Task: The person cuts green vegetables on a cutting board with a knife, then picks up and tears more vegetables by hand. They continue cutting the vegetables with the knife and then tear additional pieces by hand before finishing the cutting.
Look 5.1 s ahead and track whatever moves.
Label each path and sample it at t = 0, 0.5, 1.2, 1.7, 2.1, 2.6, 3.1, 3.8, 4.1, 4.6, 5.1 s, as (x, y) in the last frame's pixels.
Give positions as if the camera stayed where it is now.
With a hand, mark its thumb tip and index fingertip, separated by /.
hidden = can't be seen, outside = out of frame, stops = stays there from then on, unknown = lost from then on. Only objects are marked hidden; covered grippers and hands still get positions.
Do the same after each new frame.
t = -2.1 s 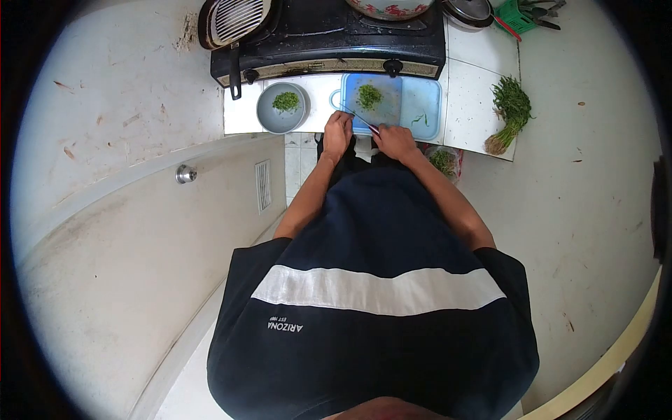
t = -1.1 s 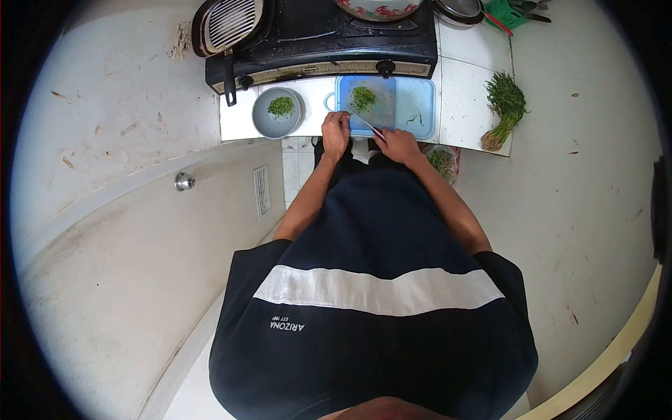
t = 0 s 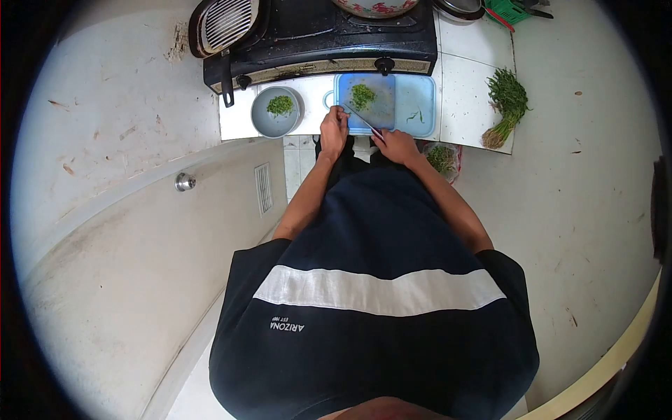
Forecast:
red-handled kitchen knife: (370, 126) (364, 125) (374, 123) (376, 119) (377, 120) (376, 119) (379, 93) stops
small sprig of green stems: (346, 113) (345, 113) (344, 114) (347, 104) (346, 108) (345, 113) (357, 112) stops
left hand: (344, 116)/(342, 111) (344, 115)/(341, 111) (345, 119)/(343, 111) (349, 101)/(349, 101) (343, 106)/(344, 105) (338, 111)/(341, 108) (356, 110)/(357, 108) (355, 109)/(360, 107) (354, 107)/(359, 105) (355, 108)/(360, 106) (357, 114)/(360, 110)
right hand: (374, 138)/(385, 137) (367, 136)/(379, 136) (376, 136)/(387, 137) (378, 132)/(389, 134) (378, 131)/(387, 132) (375, 130)/(386, 132) (360, 115)/(366, 113) (360, 113)/(368, 111) stops

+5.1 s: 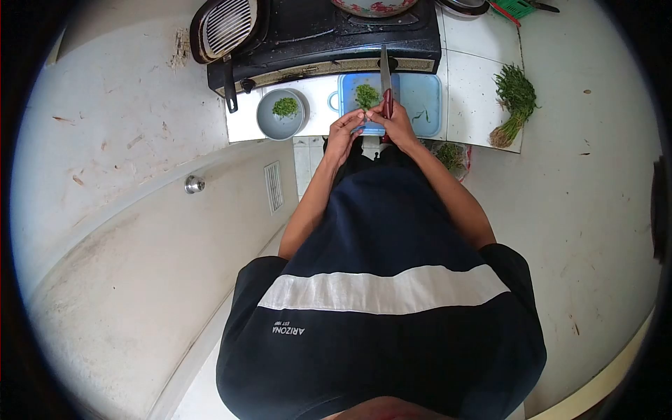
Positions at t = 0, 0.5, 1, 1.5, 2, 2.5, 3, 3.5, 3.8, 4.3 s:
red-handled kitchen knife: (386, 91) (386, 93) (381, 95) (373, 97) (374, 94) (378, 92) (383, 89) (381, 90) (382, 89) (375, 92)

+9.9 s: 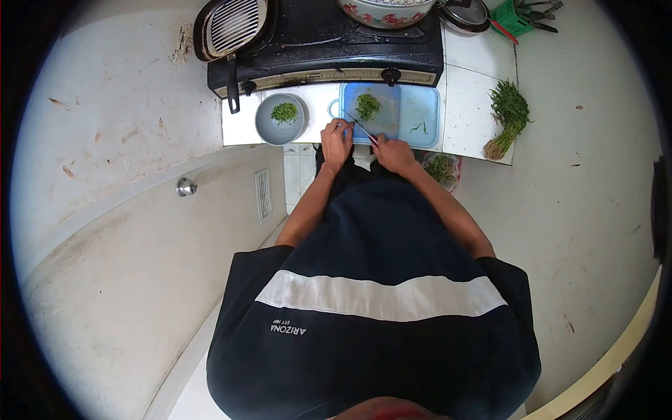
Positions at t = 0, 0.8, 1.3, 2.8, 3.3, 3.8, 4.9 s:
left hand: (349, 129)/(352, 125) (350, 125)/(350, 123) (350, 125)/(350, 123) (350, 140)/(352, 125) (349, 142)/(352, 126) (349, 145)/(352, 125) (349, 136)/(347, 117)

